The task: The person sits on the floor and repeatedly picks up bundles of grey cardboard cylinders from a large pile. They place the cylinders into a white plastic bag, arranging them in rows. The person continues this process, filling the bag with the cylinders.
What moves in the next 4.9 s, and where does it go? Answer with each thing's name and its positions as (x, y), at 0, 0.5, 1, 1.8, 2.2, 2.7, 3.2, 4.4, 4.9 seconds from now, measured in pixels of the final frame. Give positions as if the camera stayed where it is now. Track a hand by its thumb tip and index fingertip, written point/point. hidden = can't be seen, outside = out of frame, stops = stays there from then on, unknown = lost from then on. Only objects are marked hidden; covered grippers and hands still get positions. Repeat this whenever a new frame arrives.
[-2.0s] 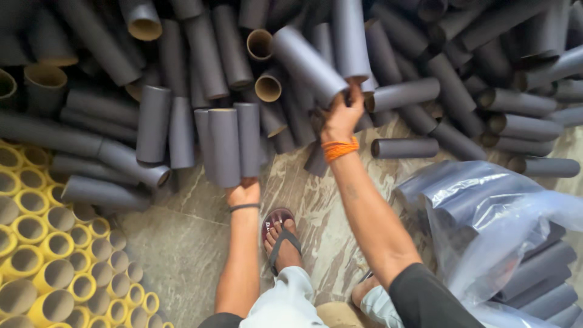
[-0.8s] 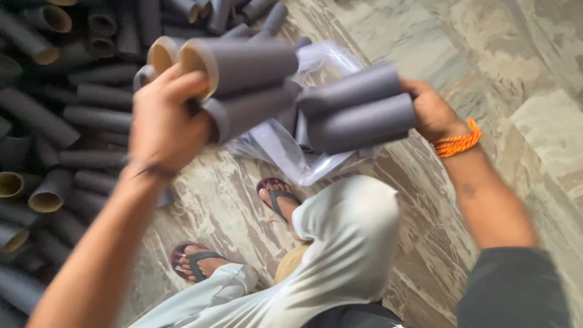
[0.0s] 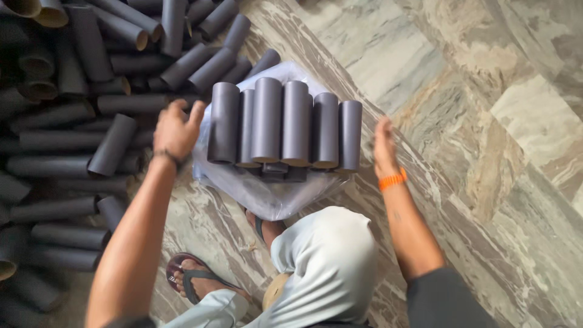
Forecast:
translucent white plastic bag: (271, 150) (276, 143) (284, 147) (294, 128) (282, 131) (269, 125) (287, 131) (294, 136) (310, 119)
left hand: (201, 107)/(182, 105) (221, 88)/(213, 94) (215, 143)/(202, 130) (199, 90)/(194, 74) (364, 156)/(364, 154) (355, 149)/(358, 134) (308, 158)/(318, 140) (369, 153)/(373, 141) (190, 115)/(181, 107)
right hand: (387, 129)/(381, 127) (351, 120)/(342, 120) (369, 160)/(377, 148) (404, 123)/(400, 114) (415, 119)/(412, 112) (374, 139)/(374, 123) (412, 121)/(410, 110) (405, 126)/(406, 116) (412, 120)/(411, 109)

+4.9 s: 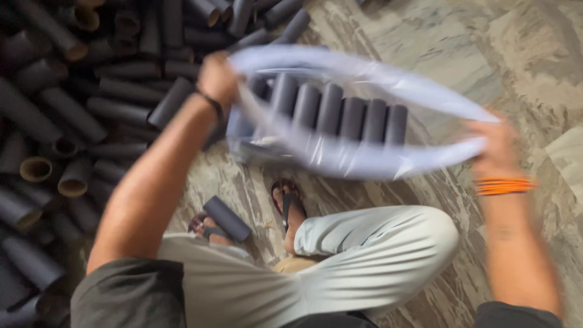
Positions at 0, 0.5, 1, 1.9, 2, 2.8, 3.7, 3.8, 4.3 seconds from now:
translucent white plastic bag: (346, 114) (345, 113) (361, 106) (360, 121) stops
bundle of grey cardboard tubes: hidden (63, 291) (63, 291) (127, 261) (129, 257) (160, 221) (155, 166) (155, 168) (141, 185)
bundle of grey cardboard tubes: (227, 219) (227, 219) (227, 219) (211, 187) (234, 200) (146, 96) (179, 106) (174, 109) (156, 96)
left hand: (242, 76)/(236, 67) (252, 55)/(251, 56) (242, 48)/(241, 36) (173, 281)/(149, 256) (151, 277)/(145, 253) (158, 244)/(159, 235) (162, 197)/(163, 193) (161, 201)/(161, 196) (141, 210)/(142, 205)
right hand: (458, 132)/(459, 121) (414, 102)/(419, 85) (265, 97)/(264, 85) (228, 169)/(216, 166) (246, 180)/(230, 173) (168, 109)/(149, 114) (199, 105)/(191, 108) (198, 108)/(191, 112) (183, 122)/(186, 97)

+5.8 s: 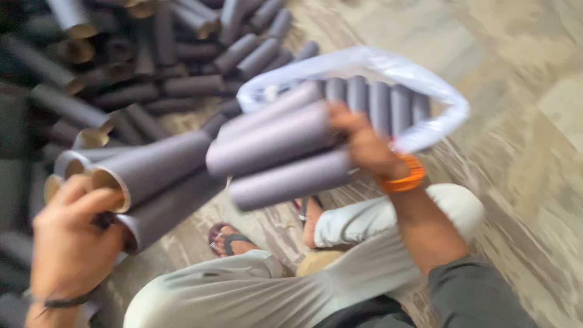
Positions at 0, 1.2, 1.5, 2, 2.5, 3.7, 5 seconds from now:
translucent white plastic bag: (364, 100) (323, 107) (330, 98) (349, 102) (349, 105) (131, 142) (131, 142)
bundle of grey cardboard tubes: (146, 187) (307, 75) (307, 75) (307, 75) (307, 75) hidden hidden
bundle of grey cardboard tubes: (278, 146) (376, 83) (376, 83) (376, 83) (376, 83) hidden hidden
left hand: (116, 220)/(122, 197) (267, 35)/(247, 48) (269, 17)/(262, 16) (257, 87)/(255, 84) (275, 67)/(279, 75) (113, 141)/(90, 131) outside
right hand: (341, 131)/(322, 119) (429, 64)/(419, 76) (431, 49)/(438, 51) (445, 125)/(445, 121) (326, 106)/(315, 82) (125, 154)/(109, 138) (141, 133)/(136, 120)

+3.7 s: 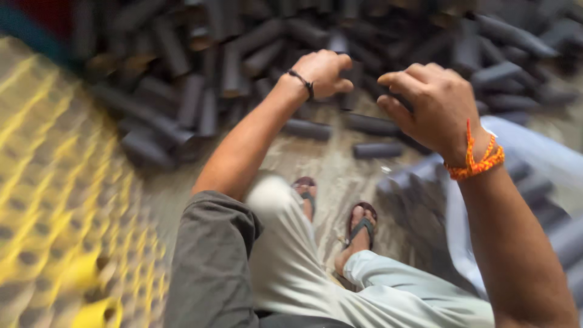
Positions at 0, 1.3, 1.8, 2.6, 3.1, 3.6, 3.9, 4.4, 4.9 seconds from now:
bundle of grey cardboard tubes: hidden hidden hidden hidden hidden (225, 161) (212, 111) (212, 82) (265, 134)
bundle of grey cardboard tubes: hidden hidden hidden hidden (277, 141) (324, 38) (307, 39) (342, 70) (316, 112)
left hand: (352, 85)/(347, 68) outside outside (231, 197)/(225, 185) (217, 160)/(218, 133) (212, 175)/(211, 164) (214, 127)/(213, 125) (197, 94)/(197, 93) (255, 148)/(258, 146)
right hand: (381, 101)/(385, 84) (335, 96)/(340, 86) (333, 94)/(339, 82) (343, 135)/(341, 123) (290, 156)/(279, 131) (307, 73)/(315, 55) (301, 76)/(302, 59) (362, 79)/(357, 77) (324, 126)/(315, 123)

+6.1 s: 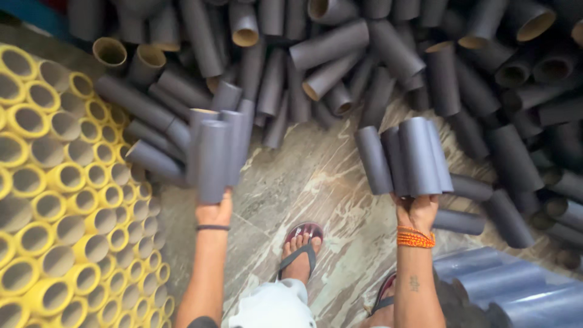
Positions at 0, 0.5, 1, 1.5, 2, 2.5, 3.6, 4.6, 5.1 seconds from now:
translucent white plastic bag: (510, 292) (510, 292) (510, 292) (510, 292) (510, 292) (510, 292) (575, 258) outside outside
bundle of grey cardboard tubes: (217, 150) (252, 171) (255, 87) (283, 197) hidden outside outside stops
bundle of grey cardboard tubes: (405, 158) (385, 176) (382, 190) (405, 226) outside outside outside stops
left hand: (226, 189)/(216, 181) (224, 195)/(225, 185) (249, 113)/(244, 105) (285, 198)/(293, 192) outside outside outside outside outside
right hand: (418, 182)/(426, 172) (394, 202)/(390, 182) (377, 209)/(368, 192) (398, 238)/(387, 226) outside outside outside outside outside

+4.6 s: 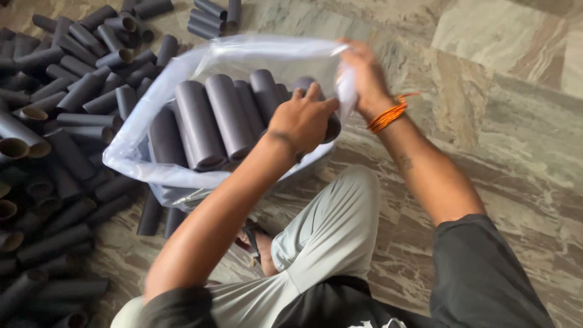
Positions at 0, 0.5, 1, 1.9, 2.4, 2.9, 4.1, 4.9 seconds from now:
translucent white plastic bag: (232, 123) (236, 136) (236, 137) (247, 134) (294, 135) stops
bundle of grey cardboard tubes: hidden hidden hidden hidden hidden (136, 234) (55, 293) (62, 260)
left hand: (316, 122)/(332, 108) (326, 122)/(324, 116) (253, 151)/(253, 127) (247, 146)/(258, 130) (256, 149)/(242, 112) outside outside outside
right hand: (352, 48)/(348, 38) (352, 77)/(346, 65) (360, 77)/(354, 63) (356, 83)/(350, 71) (323, 77)/(334, 53) (130, 270)/(114, 260) (51, 273)/(56, 259) (78, 257)/(84, 250)

